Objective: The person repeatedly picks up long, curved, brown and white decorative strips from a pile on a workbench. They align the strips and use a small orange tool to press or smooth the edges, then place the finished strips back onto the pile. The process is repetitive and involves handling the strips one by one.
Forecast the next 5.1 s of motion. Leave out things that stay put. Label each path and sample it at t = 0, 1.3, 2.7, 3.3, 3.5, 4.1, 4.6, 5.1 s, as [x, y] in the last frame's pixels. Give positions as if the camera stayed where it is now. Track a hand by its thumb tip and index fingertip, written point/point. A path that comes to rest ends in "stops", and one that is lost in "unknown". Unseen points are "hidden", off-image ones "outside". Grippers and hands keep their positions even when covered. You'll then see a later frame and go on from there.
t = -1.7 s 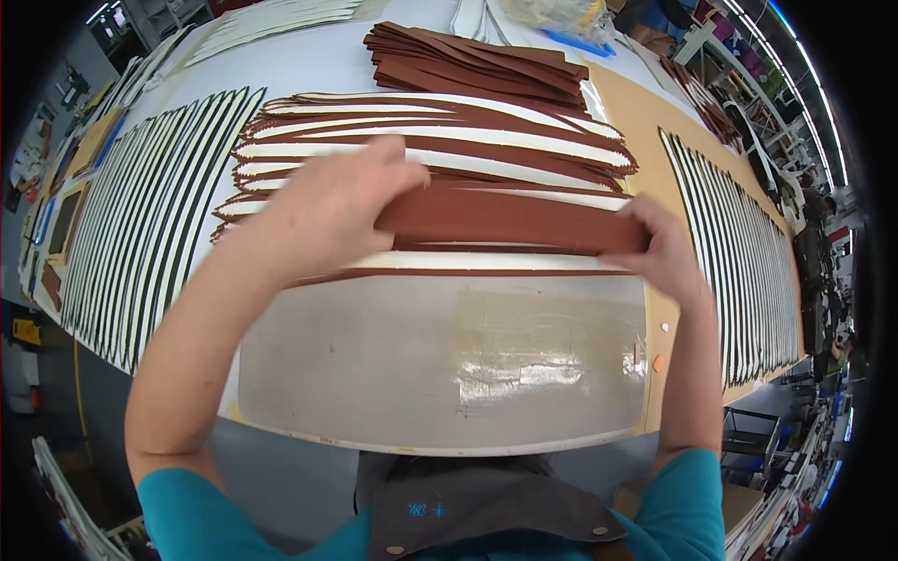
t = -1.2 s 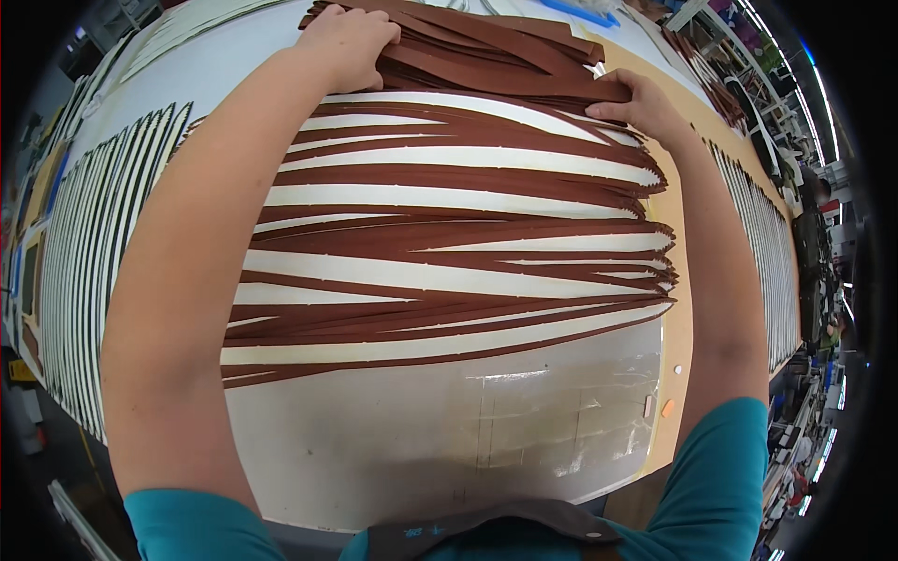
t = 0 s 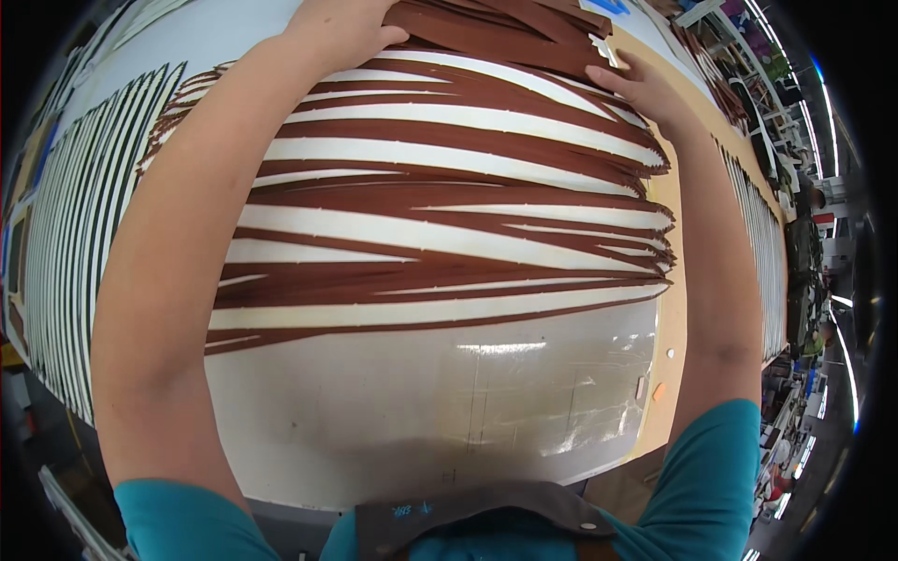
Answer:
brown leather strip with white backing: [421, 313] [401, 291] [467, 433] [503, 412] [502, 412] [504, 411] [509, 406] [511, 404]
left hand: [398, 30]/outside [411, 297]/[401, 264] [491, 452]/[517, 422] [495, 423]/[521, 401] [494, 418]/[520, 398] [497, 415]/[529, 396] [479, 423]/[530, 396] [486, 418]/[528, 398]
right hand: [593, 69]/[610, 59] [549, 280]/[570, 256] [562, 432]/[591, 393] [583, 420]/[619, 383] [583, 420]/[619, 383] [588, 418]/[621, 383] [587, 420]/[619, 387] [585, 422]/[616, 388]

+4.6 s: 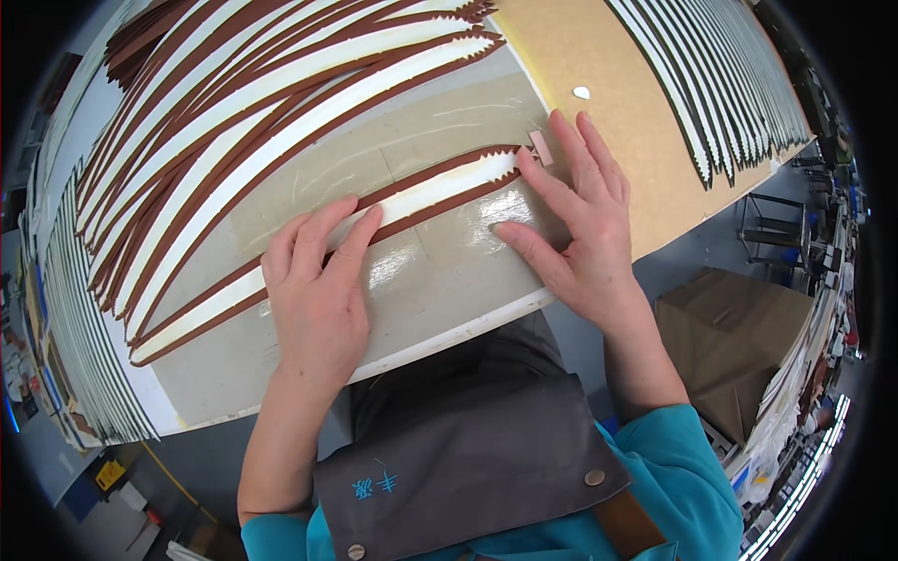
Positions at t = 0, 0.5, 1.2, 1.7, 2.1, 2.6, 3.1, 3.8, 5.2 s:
brown leather strip with white backing: [334, 231] [337, 230] [337, 230] [336, 232] [325, 242] [318, 224] [315, 225] [323, 232] [325, 222]
left hand: [332, 269]/[373, 213] [339, 261]/[372, 217] [344, 253]/[373, 216] [341, 258]/[375, 216] [348, 261]/[386, 207] [370, 244]/[399, 196] [368, 227]/[397, 191] [357, 247]/[391, 207] [373, 236]/[396, 206]

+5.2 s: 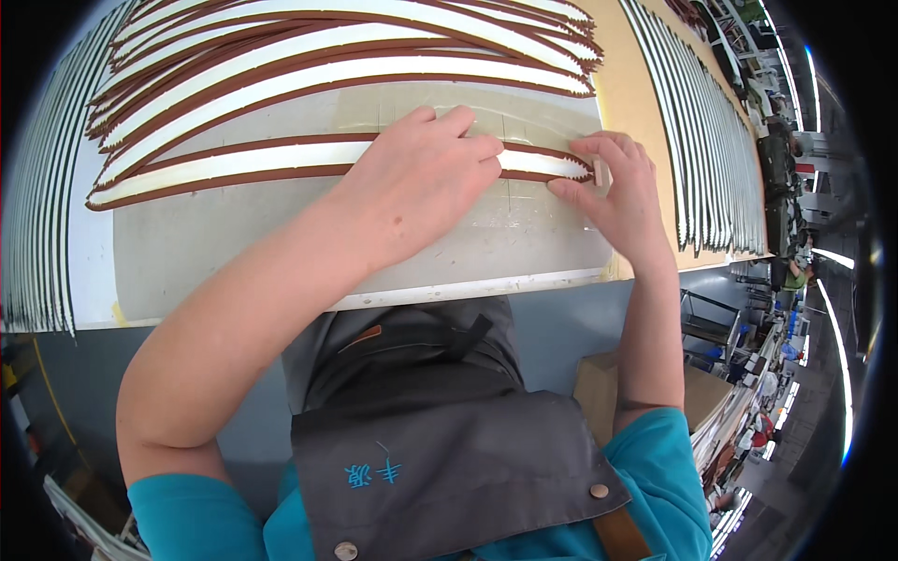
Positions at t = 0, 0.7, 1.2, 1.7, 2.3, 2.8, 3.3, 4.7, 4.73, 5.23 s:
brown leather strip with white backing: [393, 154] [387, 149] [369, 145] [329, 147] [330, 158] [296, 161] [308, 160] [329, 161] stops
left hand: [453, 180]/[480, 166] [459, 174]/[491, 166] [478, 172]/[494, 148] [436, 166]/[446, 141] [425, 170]/[442, 155] [394, 182]/[418, 158] [373, 199]/[400, 159] [374, 182]/[402, 150] [373, 181]/[402, 150] [377, 182]/[410, 153]
right hand: [559, 185]/[577, 148] [534, 148]/[536, 139] [520, 182]/[511, 150] [526, 193]/[507, 148] [521, 201]/[497, 158] [468, 226]/[461, 161] [491, 223]/[483, 162] [485, 218]/[491, 163] stops

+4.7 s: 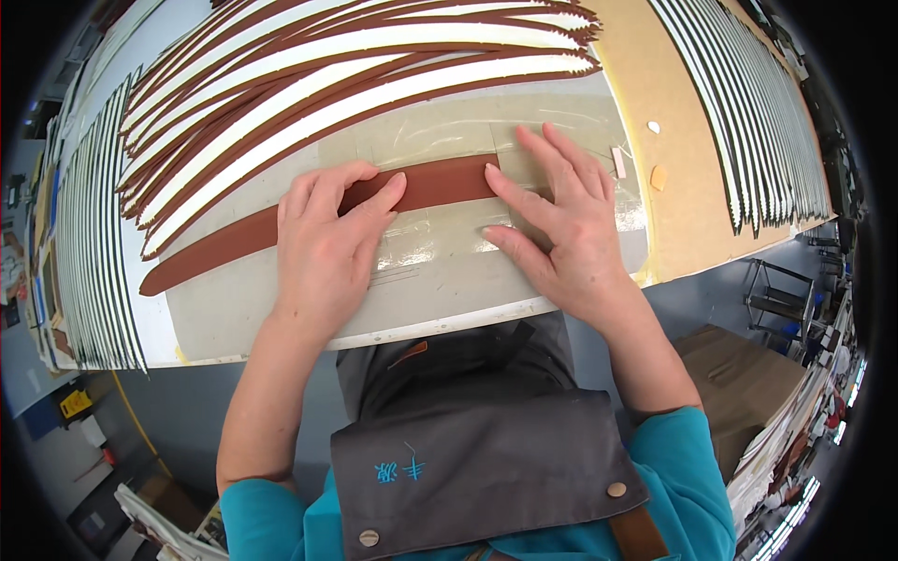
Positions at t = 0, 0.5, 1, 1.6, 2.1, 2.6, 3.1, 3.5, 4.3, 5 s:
brown leather strip with white backing: [330, 209] [334, 205] [322, 212] [325, 206] [319, 206] [298, 207] [296, 210] stops
small orange marking chalk: [659, 178] [659, 178] [659, 178] [659, 178] [663, 170] [529, 142] [409, 158] [407, 160] [409, 180] [411, 193]
left hand: [378, 217]/[397, 182] [382, 217]/[405, 183] [375, 253]/[384, 200] [383, 251]/[388, 197] [375, 240]/[376, 192] [392, 237]/[387, 190] [400, 240]/[390, 191] [401, 242]/[389, 193] [386, 235]/[384, 193] [376, 232]/[382, 194]
right hand: [499, 233]/[492, 177] [503, 232]/[496, 179] [513, 225]/[508, 177] [518, 221]/[511, 177] [669, 171]/[680, 158] [529, 129]/[538, 117] [403, 139]/[416, 132] [407, 142]/[415, 136] [411, 153]/[422, 147] [414, 180]/[419, 180]

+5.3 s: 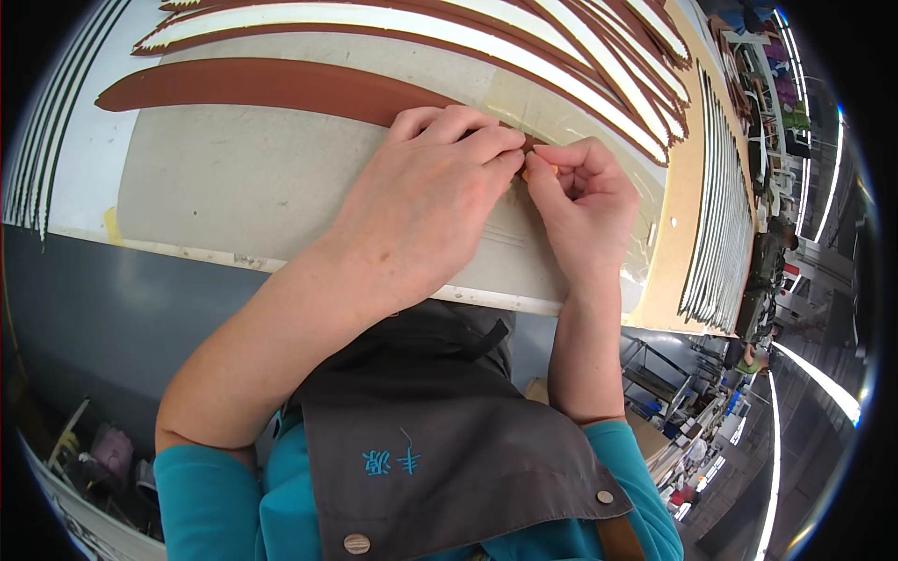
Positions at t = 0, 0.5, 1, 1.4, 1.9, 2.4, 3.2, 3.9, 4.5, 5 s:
brown leather strip with white backing: [390, 104] [405, 107] [380, 99] [543, 173] [495, 95] [502, 147] [532, 158] [490, 148] [470, 137] [453, 125]
small orange marking chalk: [539, 173] [659, 253] [664, 263] stops
left hand: [483, 186]/[511, 155] [482, 185]/[510, 151] [495, 174]/[505, 136] [644, 174]/[634, 153] outside [433, 194]/[453, 159] [539, 218]/[567, 198] [548, 190]/[578, 194] [564, 193]/[585, 195] [617, 178]/[608, 148]
right hand: [528, 159]/[536, 160] [665, 244]/[666, 240] [564, 190]/[595, 166] [745, 227]/[736, 157] [608, 194]/[626, 154] [600, 254]/[631, 228] [597, 251]/[625, 221] [623, 233]/[648, 209] [608, 195]/[607, 195] [597, 192]/[596, 190]

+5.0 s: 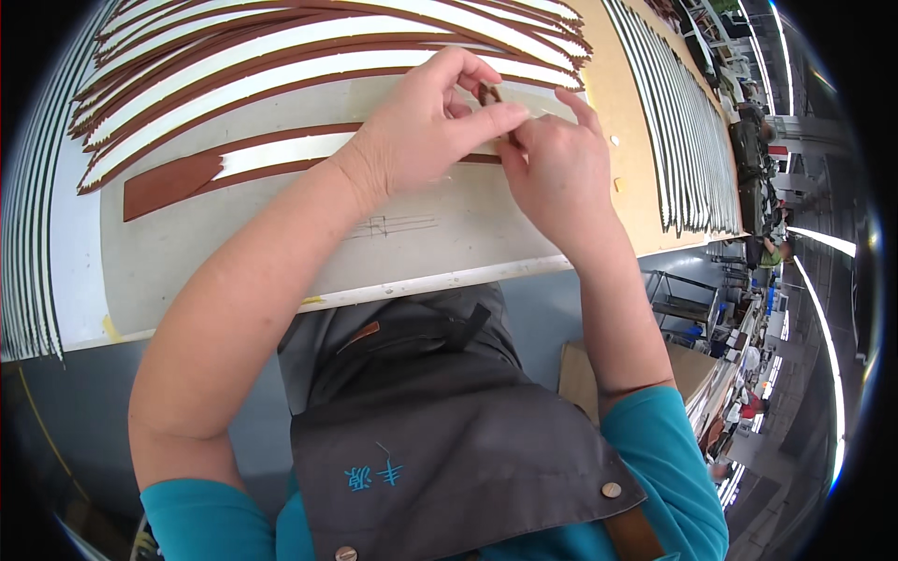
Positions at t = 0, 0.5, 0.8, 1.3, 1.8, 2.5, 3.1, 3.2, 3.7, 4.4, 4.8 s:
brown leather strip with white backing: [344, 143] [333, 148] [337, 145] [335, 146] [328, 147] [331, 149] [328, 146] [322, 147] [329, 158] [334, 154] [339, 153]
left hand: [509, 121]/[494, 97] [464, 122]/[467, 102] [473, 118]/[466, 96] [411, 127]/[414, 119] [414, 138]/[423, 127] [407, 166]/[425, 132] [388, 185]/[409, 143] [384, 187]/[402, 145] [422, 143]/[416, 126] [415, 170]/[427, 145] [417, 172]/[435, 145]
right hand: [507, 144]/[507, 142] [491, 199]/[494, 152] [493, 190]/[489, 152] [495, 185]/[487, 154] [483, 191]/[478, 148] [467, 202]/[458, 150] [491, 193]/[476, 147] [496, 195]/[482, 149] [487, 156]/[493, 129] [492, 189]/[493, 154] [492, 199]/[492, 155]

